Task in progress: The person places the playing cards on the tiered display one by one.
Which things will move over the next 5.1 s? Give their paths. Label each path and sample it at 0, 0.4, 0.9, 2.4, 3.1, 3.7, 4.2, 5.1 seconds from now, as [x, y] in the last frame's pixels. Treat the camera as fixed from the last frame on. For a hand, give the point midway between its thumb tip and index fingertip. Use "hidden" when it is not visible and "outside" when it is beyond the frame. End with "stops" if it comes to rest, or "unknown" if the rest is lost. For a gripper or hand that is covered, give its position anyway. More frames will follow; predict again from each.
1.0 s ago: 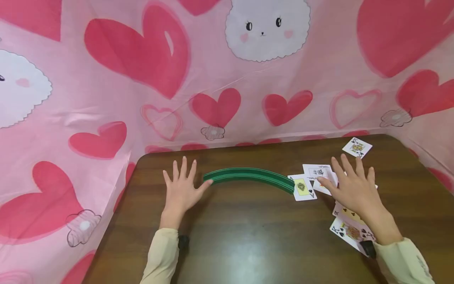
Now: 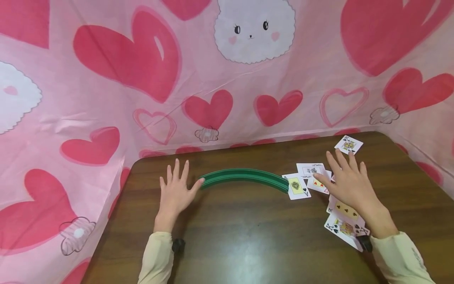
left hand: [193, 172] [196, 172] [199, 179] stops
right hand: [324, 165] [326, 163] [330, 161] [319, 154] [313, 161] [308, 169] [312, 165] [318, 154]

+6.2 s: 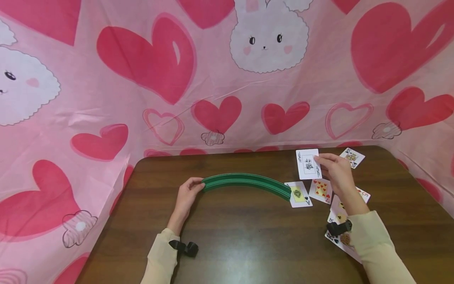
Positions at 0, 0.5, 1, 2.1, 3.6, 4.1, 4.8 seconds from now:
black and white joker card: [309, 164] [301, 162] [295, 158] [281, 158] [266, 162] [267, 160] [254, 159]
right hand: [318, 157] [311, 155] [305, 152] [286, 150] [276, 154] [272, 151] [260, 151]

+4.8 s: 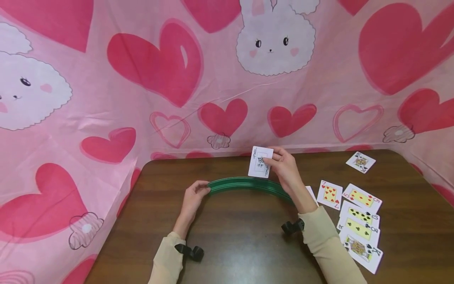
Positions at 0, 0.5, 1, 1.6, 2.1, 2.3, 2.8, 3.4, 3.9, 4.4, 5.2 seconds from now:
black and white joker card: [260, 162] [253, 161] [242, 165] [233, 169] [230, 170] [229, 171] [223, 170] [218, 171] [216, 172] [215, 173] [215, 175]
right hand: [266, 153] [259, 155] [248, 159] [239, 163] [235, 164] [233, 164] [228, 164] [223, 166] [220, 166] [220, 168] [227, 170]

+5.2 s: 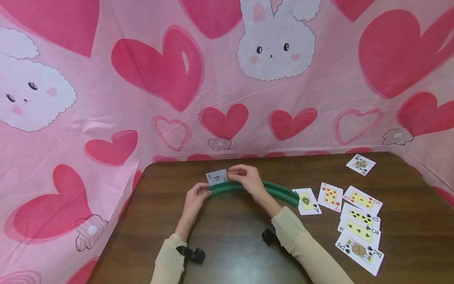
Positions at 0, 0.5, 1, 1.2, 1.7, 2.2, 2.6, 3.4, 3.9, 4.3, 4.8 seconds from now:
right hand: [228, 173] [258, 173] [280, 172] [287, 171] [309, 171] [312, 175] [313, 176] [312, 182] [311, 188] [310, 189] [307, 193]

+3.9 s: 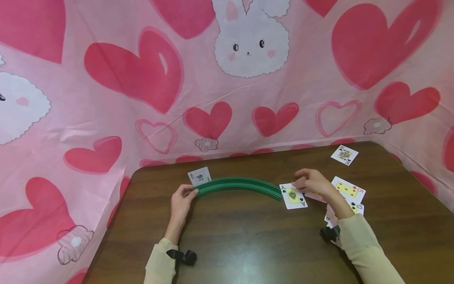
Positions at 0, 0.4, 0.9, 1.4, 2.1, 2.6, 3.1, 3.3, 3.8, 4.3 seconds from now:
ace of spades card: [293, 195] [293, 196] [289, 196] [292, 193] [295, 194] [295, 193] [294, 186] [294, 181] [292, 172] [295, 169]
right hand: [297, 181] [297, 183] [294, 187] [291, 193] [298, 190] [299, 189] [298, 184] [298, 182] [297, 172] [298, 166]

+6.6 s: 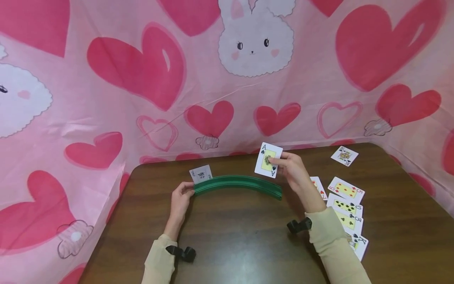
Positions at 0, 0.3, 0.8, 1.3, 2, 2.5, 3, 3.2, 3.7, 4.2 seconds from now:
ace of spades card: [269, 160] [268, 161] [266, 162] [257, 157] [240, 159] [239, 162] [236, 163] [234, 165] [224, 168] [219, 171]
right hand: [271, 156] [270, 157] [268, 158] [259, 153] [243, 155] [241, 158] [238, 161] [236, 162] [228, 167] [223, 169]

